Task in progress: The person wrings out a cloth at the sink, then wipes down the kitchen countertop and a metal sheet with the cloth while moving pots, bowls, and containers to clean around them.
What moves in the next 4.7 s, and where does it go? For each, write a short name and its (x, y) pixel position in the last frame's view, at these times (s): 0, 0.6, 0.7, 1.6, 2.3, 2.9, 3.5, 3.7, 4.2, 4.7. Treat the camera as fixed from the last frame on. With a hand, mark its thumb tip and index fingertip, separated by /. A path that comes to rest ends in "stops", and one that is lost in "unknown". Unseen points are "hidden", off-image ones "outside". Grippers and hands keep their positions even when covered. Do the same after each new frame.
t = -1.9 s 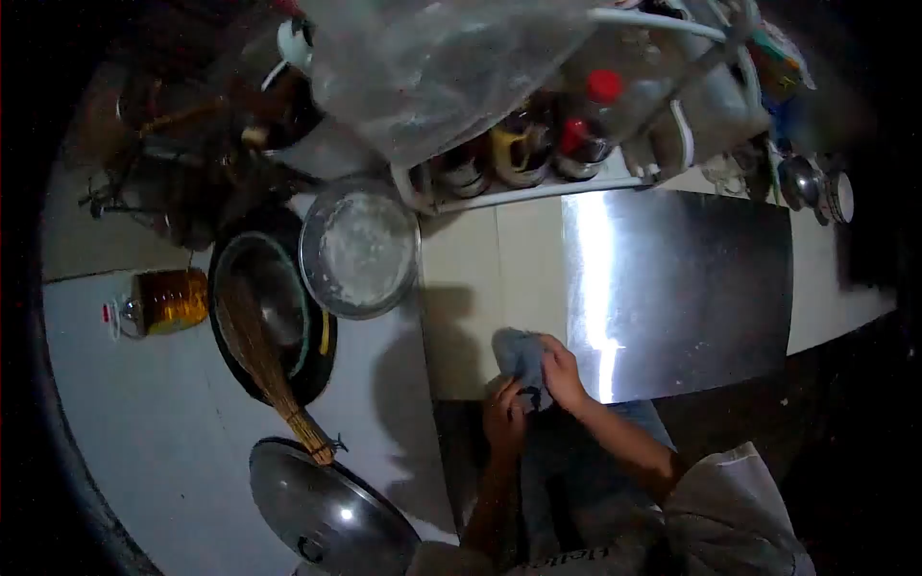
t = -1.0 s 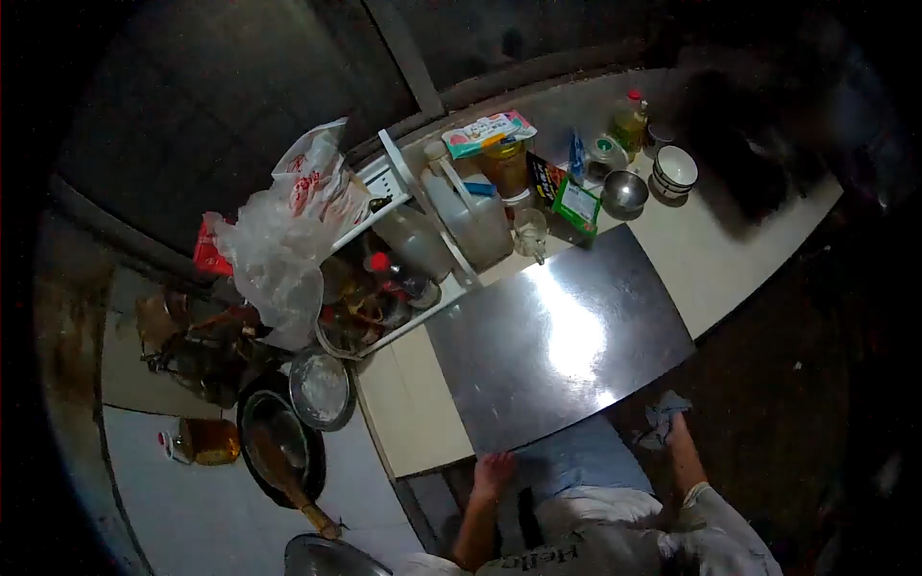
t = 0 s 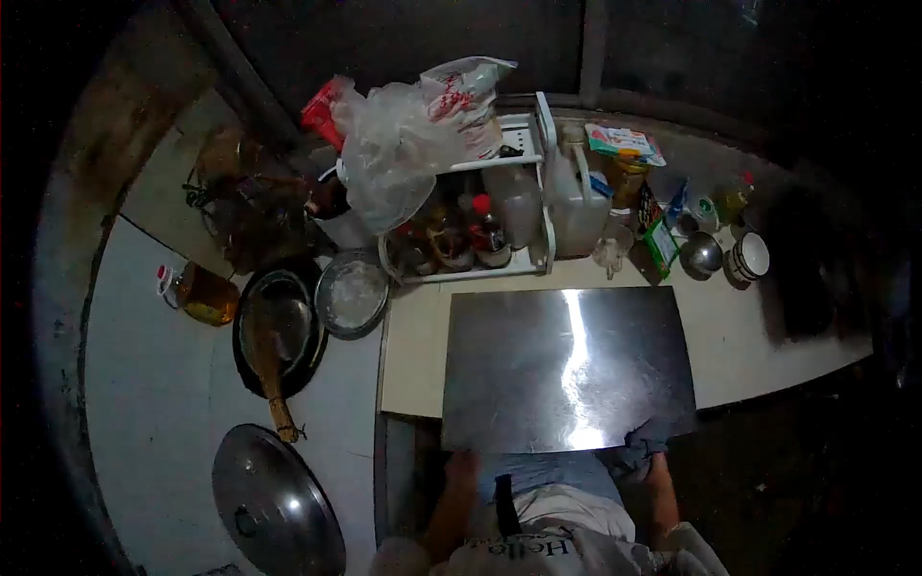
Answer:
gray cloth: (641, 448) (589, 439) (585, 440) (584, 448) (582, 420) (672, 335) (665, 337) stops
stainless steel sheet: (569, 370) (516, 363) (513, 362) (499, 355) (490, 347) (485, 322) (484, 337) (478, 341) (476, 350) (482, 343)
white plastic condiment rack: (473, 199) (473, 199) (473, 199) (473, 199) (473, 199) (473, 199) (473, 224) (472, 231) (468, 231) (477, 231)
left hand: (478, 461)/(478, 460) (431, 454)/(430, 453) (428, 450)/(428, 449) (411, 434)/(410, 434) (400, 439)/(400, 437) (409, 380)/(417, 374) (451, 313)/(429, 298) (458, 317)/(425, 302) (460, 321)/(425, 302) (459, 310)/(426, 291)
right hand: (648, 456)/(637, 457) (592, 432)/(583, 438) (589, 433)/(579, 439) (580, 446)/(574, 443) (584, 390)/(583, 397) (629, 306)/(636, 298) (478, 272)/(470, 274) (480, 264)/(473, 269) stops

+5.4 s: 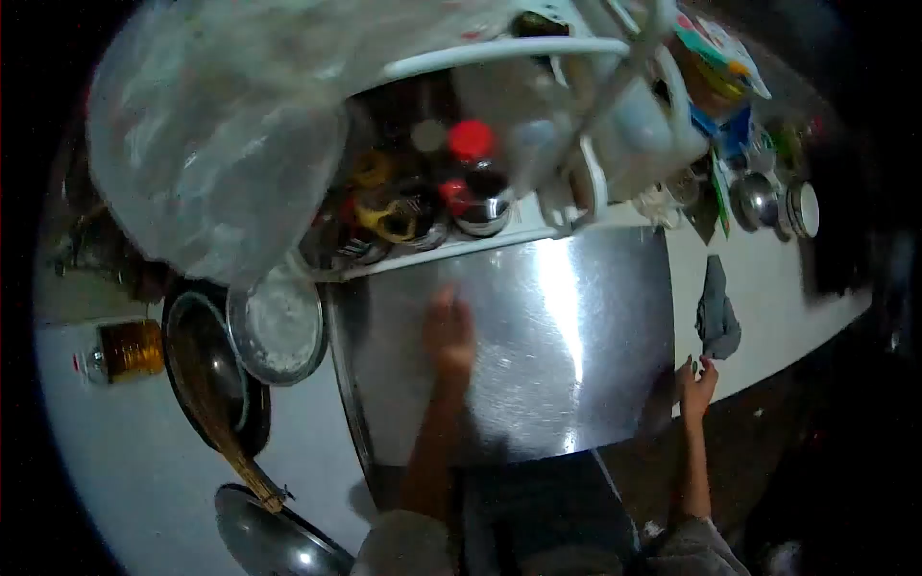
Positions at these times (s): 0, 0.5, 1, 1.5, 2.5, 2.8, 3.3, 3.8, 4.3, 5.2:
gray cloth: (717, 314) (717, 314) (717, 314) (717, 314) (717, 314) (717, 314) (717, 314) (717, 314) (717, 314) (719, 295)
stainless steel sheet: (511, 350) (525, 343) (551, 335) (535, 332) (527, 347) (526, 348) (518, 350) (518, 348) (520, 347) (528, 344)
white plastic condiment rack: (475, 151) (456, 133) (471, 136) (468, 132) (449, 173) stops
left hand: (467, 299)/(441, 279) (607, 196)/(597, 196) (612, 194)/(601, 199) (610, 195)/(600, 203) (412, 466)/(421, 468) (415, 465)/(422, 472) (409, 466)/(412, 472) (406, 462)/(410, 460) (409, 466)/(414, 460) (422, 436)/(409, 435)
right hand: (687, 364)/(700, 356) (644, 430)/(638, 427) (652, 429)/(645, 425) (638, 424)/(633, 432) (668, 419)/(680, 412) (668, 419)/(680, 415) (654, 428)/(668, 420) (663, 419)/(689, 409) (651, 409)/(682, 403) (712, 316)/(720, 303)

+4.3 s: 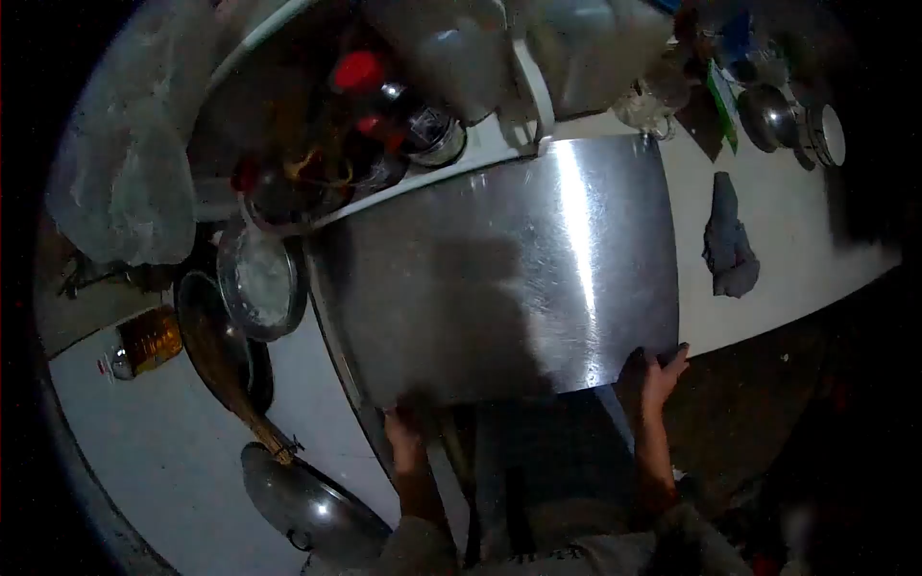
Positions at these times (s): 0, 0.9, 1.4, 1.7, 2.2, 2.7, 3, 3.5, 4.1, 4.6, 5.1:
gray cloth: (729, 242) (728, 219) (736, 228) (805, 230) (819, 228) (818, 227) (818, 227) (818, 224) (800, 236) (762, 215) (754, 220)
stainless steel sheet: (504, 278) (512, 273) (539, 260) stops
green seasoning packet: (722, 105) (722, 105) (722, 105) (722, 105) (713, 95) (707, 17) (721, 46) stops
black seasoning packet: (696, 39) (696, 39) (696, 39) (696, 39) (696, 39) (696, 39) (720, 59) (693, 21) (719, 33) stops
left hand: (401, 407)/(406, 400) (409, 376)/(400, 376) (440, 379)/(418, 366) (615, 322)/(607, 303) (738, 122)/(726, 118) (748, 19)/(728, 11) (749, 55)/(749, 26) (712, 73)/(730, 51) (758, 268)/(756, 235) (778, 187)/(765, 167) (795, 181)/(785, 143)
right hand: (650, 348)/(687, 343) (718, 243)/(728, 228) (733, 247)/(744, 226) (806, 239)/(813, 228) (820, 234)/(827, 224) (820, 233)/(827, 223) (820, 234)/(827, 224) (820, 233)/(827, 223) (802, 251)/(804, 237) (772, 239)/(768, 224) (771, 247)/(767, 234)

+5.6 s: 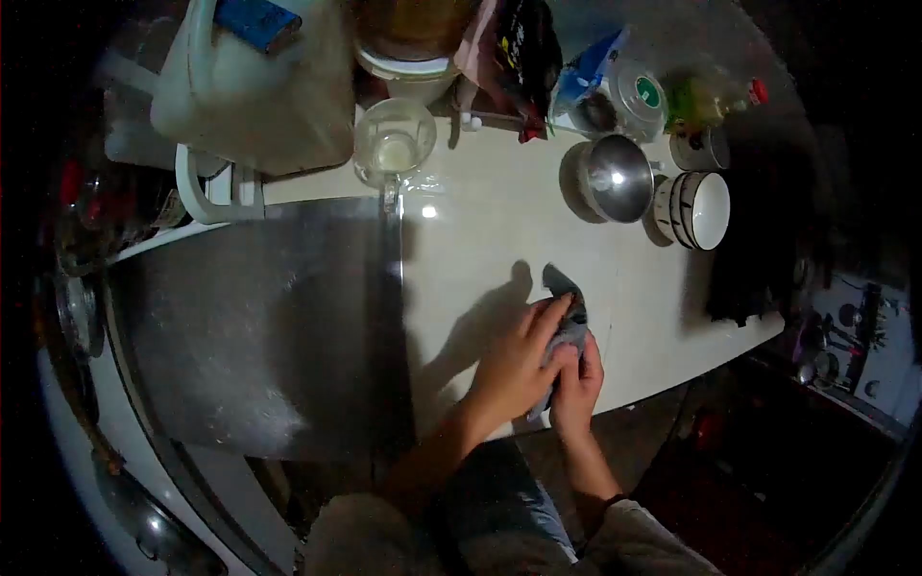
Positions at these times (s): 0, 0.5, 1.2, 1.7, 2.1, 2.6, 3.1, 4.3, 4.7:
gray cloth: (568, 325) (481, 149) (582, 304) (461, 285) (660, 328) (518, 332) (687, 328) (680, 323) (598, 225)
small steel bowl: (617, 179) (617, 179) (617, 179) (617, 179) (617, 179) (617, 179) (622, 178) (530, 182) (530, 182)
left hand: (562, 348)/(563, 295) (479, 314)/(481, 294) (369, 369)/(388, 359) (380, 378)/(395, 373) (434, 397)/(439, 391) (480, 364)/(486, 358) (602, 191)/(590, 194) (443, 229)/(439, 225) (508, 330)/(489, 309)
right hand: (565, 346)/(564, 323) (473, 168)/(475, 136) (582, 332)/(587, 314) (467, 303)/(475, 271) (655, 340)/(670, 328) (500, 351)/(506, 327) (667, 333)/(682, 318) (659, 333)/(678, 320) (572, 238)/(579, 206)

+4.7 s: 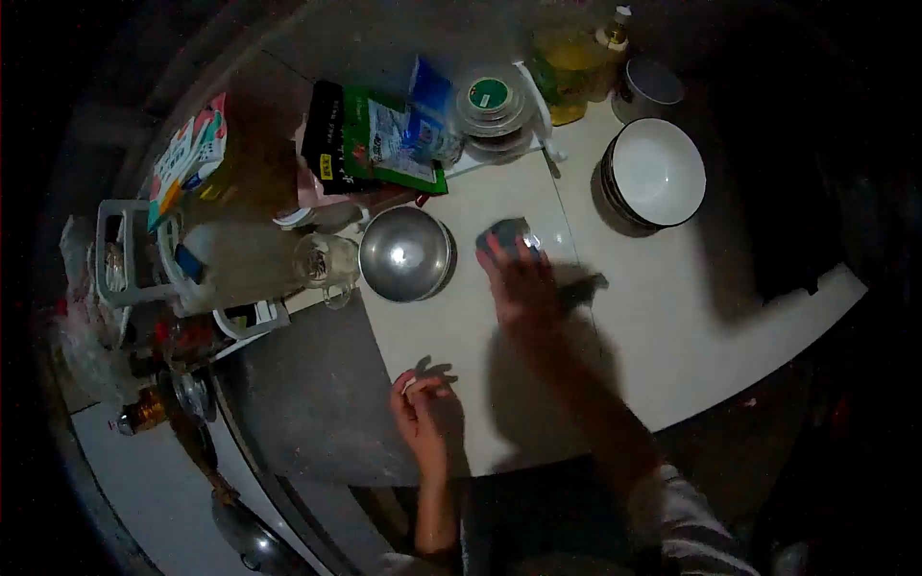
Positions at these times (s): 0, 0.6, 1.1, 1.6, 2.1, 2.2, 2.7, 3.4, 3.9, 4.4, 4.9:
gray cloth: (526, 256) (718, 325) (720, 333) (722, 332) (718, 327) (699, 311) (649, 193) (723, 359) (811, 441) (818, 431) (839, 438)
stack of white ceramic bowls: (654, 173) (654, 173) (642, 161) (581, 209) (494, 218) (475, 207) (484, 208) stops
left hand: (417, 387)/(414, 370) (594, 299)/(593, 280) (694, 192)/(687, 163) (636, 241)/(633, 223) (556, 253)/(565, 242) (542, 236)/(551, 224) (582, 339)/(599, 316) (625, 369)/(633, 357) (611, 426)/(618, 410) (598, 513)/(606, 504) (735, 468)/(735, 462)
right hand: (502, 279)/(490, 248) (694, 319)/(708, 294) (702, 326)/(717, 304) (704, 328)/(719, 304) (705, 321)/(719, 297) (684, 308)/(699, 285) (627, 184)/(637, 153) (718, 379)/(737, 367) (808, 455)/(819, 444) (856, 448)/(858, 446) (864, 439)/(865, 428)

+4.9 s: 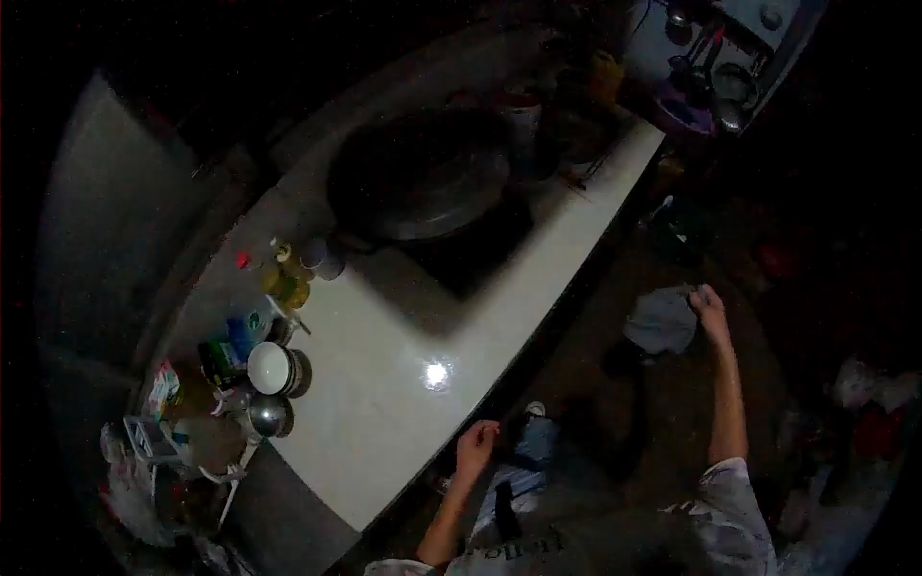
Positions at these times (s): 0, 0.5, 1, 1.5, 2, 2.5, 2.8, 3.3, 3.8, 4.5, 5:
gray cloth: (661, 320) (649, 337) (478, 352) (386, 383) (365, 304) (439, 325) (430, 316) (415, 315) (423, 316) (346, 264) (404, 310)
gray metal cup: (323, 259) (323, 259) (323, 259) (323, 259) (323, 259) (323, 259) (323, 259) (331, 253) (322, 313) (329, 316) (329, 316)
left hand: (491, 427)/(496, 423) (604, 321)/(611, 307) (433, 409)/(428, 391) (389, 402)/(358, 404) (358, 297)/(332, 285) (443, 338)/(426, 325) (433, 344)/(427, 337) (339, 261)/(325, 260) (331, 313)/(315, 314) (365, 365)/(351, 359) (363, 361)/(349, 358)
right hand: (690, 292)/(696, 280) (671, 315)/(667, 308) (516, 313)/(521, 302) (404, 393)/(390, 375) (390, 321)/(380, 299) (463, 359)/(465, 333) (438, 338)/(451, 310) (413, 326)/(435, 300) (423, 334)/(441, 305) (331, 266)/(336, 251) (402, 325)/(388, 307)

